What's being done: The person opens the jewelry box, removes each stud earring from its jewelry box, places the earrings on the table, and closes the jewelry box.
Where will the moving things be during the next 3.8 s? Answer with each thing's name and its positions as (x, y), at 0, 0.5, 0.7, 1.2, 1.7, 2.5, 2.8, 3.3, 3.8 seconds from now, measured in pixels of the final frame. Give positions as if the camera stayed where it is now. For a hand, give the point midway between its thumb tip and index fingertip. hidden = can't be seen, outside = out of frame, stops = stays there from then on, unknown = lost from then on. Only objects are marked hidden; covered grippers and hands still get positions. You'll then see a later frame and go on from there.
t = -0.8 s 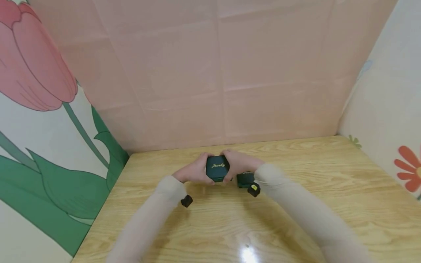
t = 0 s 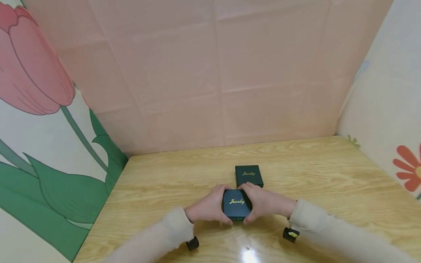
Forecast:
dark green jewelry box lid: (237, 203) (237, 205) (237, 206) (238, 207) (237, 207) (236, 208) (236, 208) (243, 172) (270, 140)
jewelry box base with black lining: (237, 218) (238, 221) (238, 222) (238, 223) (236, 223) (234, 222) (234, 222) (239, 209) (239, 209)
right hand: (248, 206) (248, 210) (249, 210) (249, 209) (239, 214) (237, 216) (237, 215) (242, 177) (271, 140)

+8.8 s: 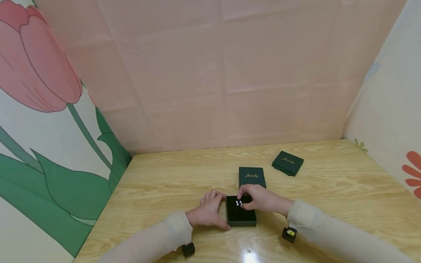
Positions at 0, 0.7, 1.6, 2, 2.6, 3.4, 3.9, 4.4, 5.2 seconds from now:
pearl stud earring: (241, 203) (241, 203) (241, 203) (243, 202) (261, 203) (262, 207) stops
right hand: (248, 204) (248, 204) (248, 204) (250, 202) (269, 204) (270, 209) (263, 196) (244, 201) (245, 205)

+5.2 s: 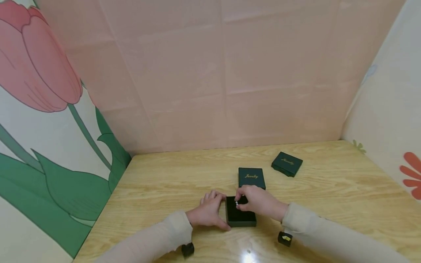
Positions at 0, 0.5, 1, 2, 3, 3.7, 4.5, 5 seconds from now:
pearl stud earring: (237, 203) (237, 204) (237, 203) (252, 189) (264, 206) stops
right hand: (245, 205) (245, 205) (244, 204) (260, 191) (273, 206) stops

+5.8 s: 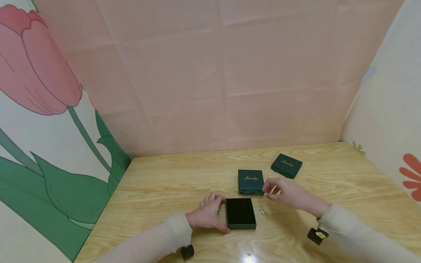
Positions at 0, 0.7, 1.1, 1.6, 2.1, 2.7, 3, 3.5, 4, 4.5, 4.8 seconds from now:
dark green jewelry box lid: (287, 165) (287, 165) (283, 165) (283, 165) (283, 165) (279, 165) (264, 162) (241, 198) (238, 212) stops
jewelry box base with black lining: (241, 213) (241, 213) (241, 213) (241, 213) (240, 214) (241, 214) (241, 213) (241, 221) (237, 226) stops
right hand: (273, 194) (283, 161) (283, 159) (284, 162) (284, 163) (280, 163) (263, 161) (242, 200) (239, 216) stops

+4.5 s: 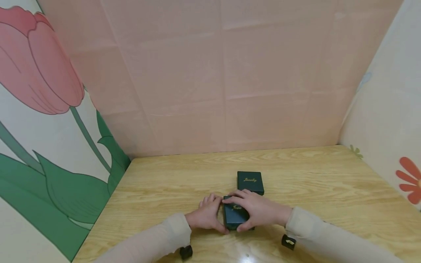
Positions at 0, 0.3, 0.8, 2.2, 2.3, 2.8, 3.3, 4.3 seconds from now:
dark green jewelry box lid: (237, 210) (237, 212) (237, 213) (215, 182) (215, 184) (215, 187) (214, 187) (221, 194)
jewelry box base with black lining: (235, 228) (235, 228) (235, 229) (213, 193) (213, 196) (213, 199) (213, 200) (221, 200)
left hand: (236, 216) (236, 216) (237, 217) (212, 184) (212, 186) (212, 191) (209, 187) (251, 180)
right hand: (237, 216) (237, 217) (236, 219) (216, 185) (216, 187) (216, 191) (217, 188) (255, 179)

